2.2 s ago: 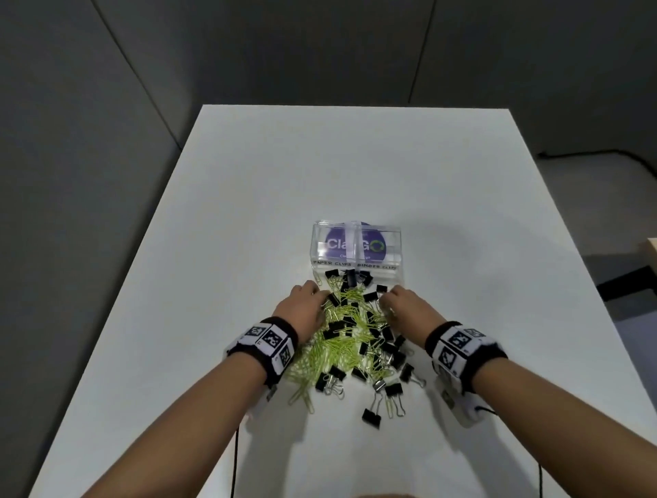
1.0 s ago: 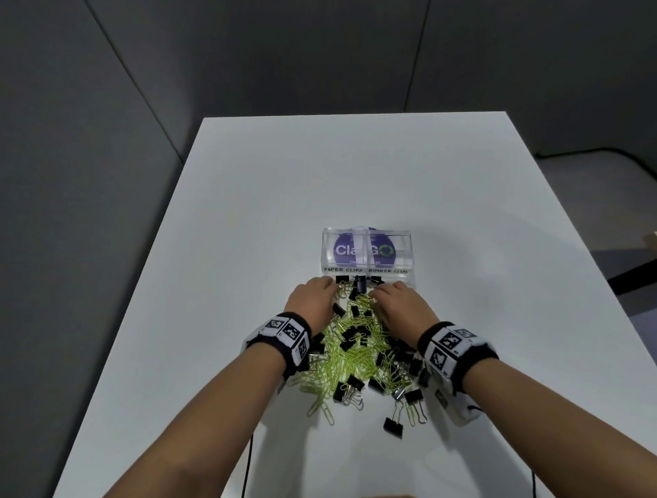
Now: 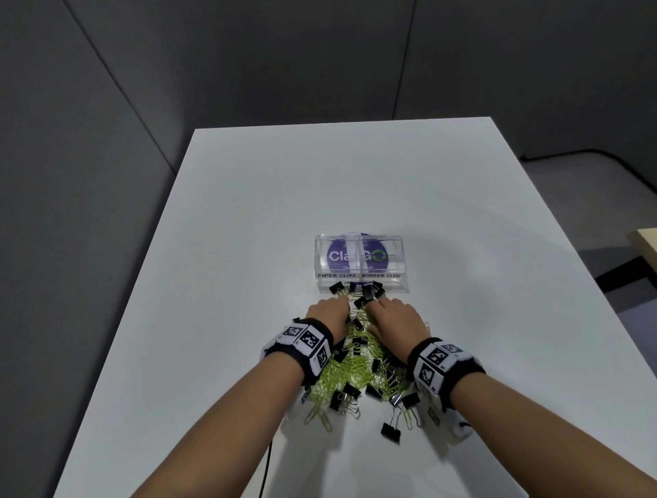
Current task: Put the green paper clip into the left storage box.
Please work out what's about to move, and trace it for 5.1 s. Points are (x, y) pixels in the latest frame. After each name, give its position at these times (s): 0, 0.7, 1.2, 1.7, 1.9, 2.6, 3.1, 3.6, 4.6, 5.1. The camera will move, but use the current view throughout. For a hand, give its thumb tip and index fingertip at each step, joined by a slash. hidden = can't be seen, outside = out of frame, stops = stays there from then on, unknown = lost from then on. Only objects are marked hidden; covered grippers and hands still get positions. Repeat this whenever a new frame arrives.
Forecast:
left hand: (345, 319)/(343, 307) (342, 318)/(349, 299) (343, 306)/(344, 309) (359, 320)/(333, 324) (348, 304)/(331, 333) (354, 330)/(352, 312) (348, 313)/(325, 332) (335, 350)/(320, 348) (344, 365)/(333, 346) (344, 342)/(333, 336)
right hand: (367, 322)/(370, 310) (371, 308)/(366, 301) (375, 312)/(382, 317) (364, 343)/(378, 323) (364, 345)/(377, 324) (371, 322)/(377, 317) (373, 312)/(391, 321) (379, 306)/(374, 311) (372, 348)/(380, 327) (381, 330)/(387, 335)

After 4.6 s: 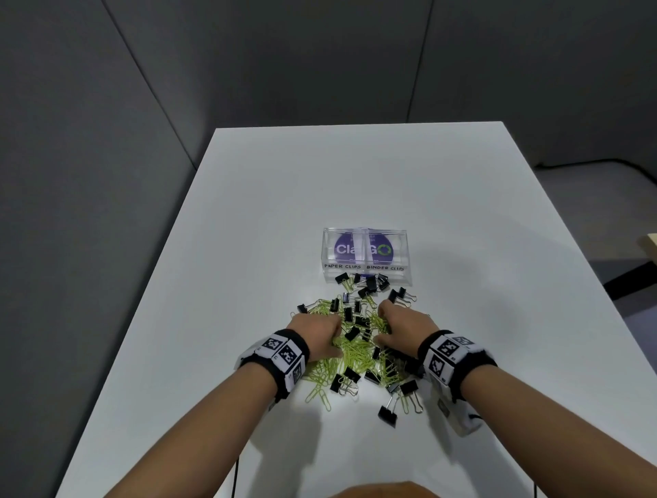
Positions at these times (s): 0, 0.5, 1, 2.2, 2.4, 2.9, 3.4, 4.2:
left hand: (346, 349)/(336, 332) (347, 327)/(337, 323) (337, 299)/(334, 306) (347, 241)/(343, 247) (359, 243)/(358, 241) (328, 290)/(342, 282) (324, 279)/(324, 276) (327, 282)/(324, 282)
right hand: (373, 335)/(381, 316) (383, 319)/(388, 324) (370, 289)/(380, 300) (373, 265)/(372, 272) (373, 284)/(362, 278) (377, 310)/(372, 296) (400, 290)/(402, 280) (368, 296)/(360, 287)

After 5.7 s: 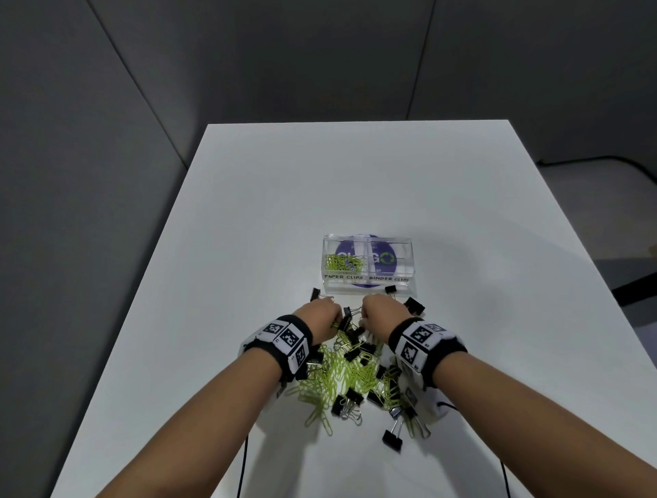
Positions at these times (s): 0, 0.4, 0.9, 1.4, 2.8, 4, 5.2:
left hand: (333, 323)/(336, 318) (336, 322)/(339, 316) (327, 320)/(349, 290) (338, 309)/(326, 314) (328, 303)/(332, 285) (332, 320)/(324, 320) (341, 338)/(332, 328)
right hand: (364, 315)/(367, 314) (370, 316)/(367, 314) (371, 316)/(366, 317) (373, 304)/(373, 317) (383, 298)/(390, 295) (365, 329)/(363, 331) (373, 336)/(380, 336)

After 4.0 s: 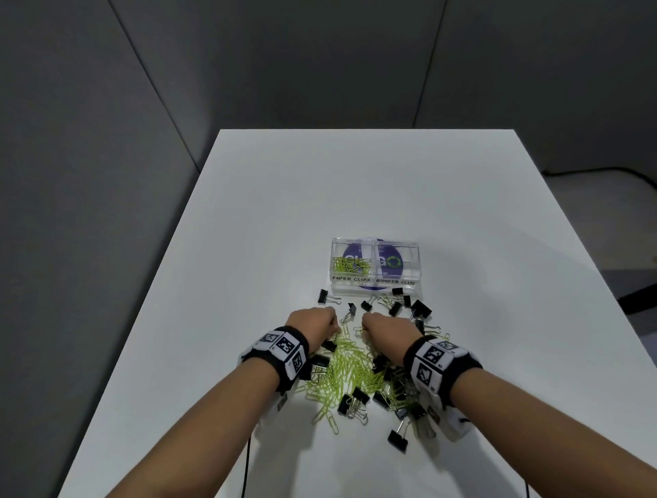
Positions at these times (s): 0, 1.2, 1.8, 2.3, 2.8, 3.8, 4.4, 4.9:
small bunch of green paper clips: hidden hidden (345, 328) (320, 256) hidden hidden hidden hidden
left hand: (339, 321)/(332, 321) (348, 339)/(339, 329) (341, 323)/(337, 325) (311, 250)/(311, 254) (344, 243)/(341, 247) (363, 312)/(367, 303) (349, 291)/(360, 290) (349, 327)/(362, 307)
right hand: (372, 330)/(370, 332) (379, 337)/(387, 337) (370, 327)/(377, 331) (350, 250)/(352, 252) (372, 251)/(370, 256) (414, 320)/(406, 314) (380, 309)/(379, 309) (382, 303)/(378, 299)

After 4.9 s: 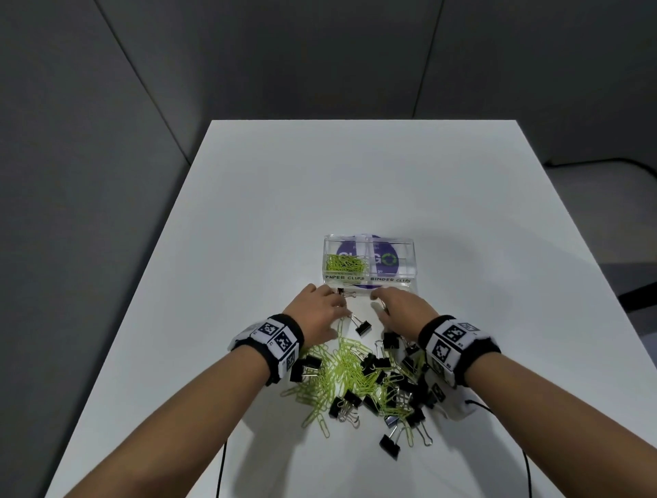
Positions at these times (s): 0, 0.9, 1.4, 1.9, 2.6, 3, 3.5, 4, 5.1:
left hand: (342, 327)/(355, 306) (337, 328)/(327, 322) (328, 332)/(333, 330) (336, 371)/(337, 343) (312, 357)/(308, 352) (305, 320)/(303, 311) (303, 311)/(307, 311) (309, 319)/(314, 315) (317, 300)/(310, 291)
right hand: (376, 302)/(372, 298) (368, 312)/(355, 297) (361, 330)/(355, 326) (356, 363)/(375, 345) (361, 321)/(370, 323) (330, 309)/(319, 303) (332, 301)/(333, 300) (360, 298)/(366, 297) (352, 318)/(359, 319)

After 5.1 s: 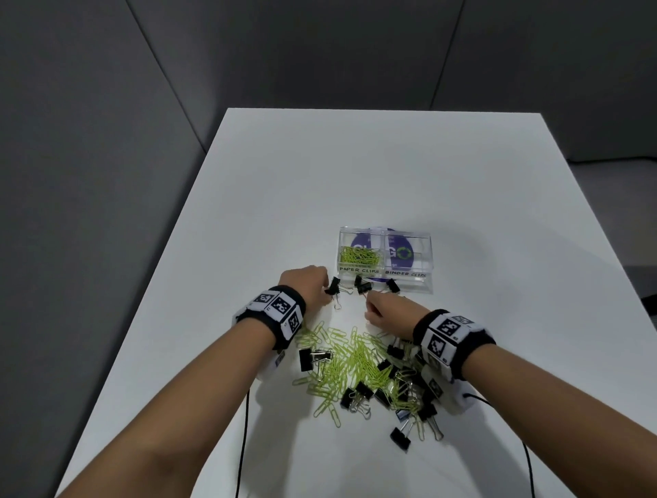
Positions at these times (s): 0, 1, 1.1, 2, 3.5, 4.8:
large black binder clip: (308, 359) (313, 353) (316, 351) (341, 291) stops
clump of green paper clips: (346, 362) (346, 362) (346, 362) (367, 358) (367, 354) (379, 343)
left hand: (331, 291)/(324, 282) (315, 366)/(310, 343) (320, 366)/(313, 345) (358, 338)/(363, 329) (367, 337)/(356, 307) (364, 344)/(356, 329)
right hand: (365, 311)/(372, 312) (353, 388)/(349, 355) (355, 399)/(350, 360) (374, 348)/(373, 328) (372, 359)/(393, 332) (383, 354)/(395, 339)

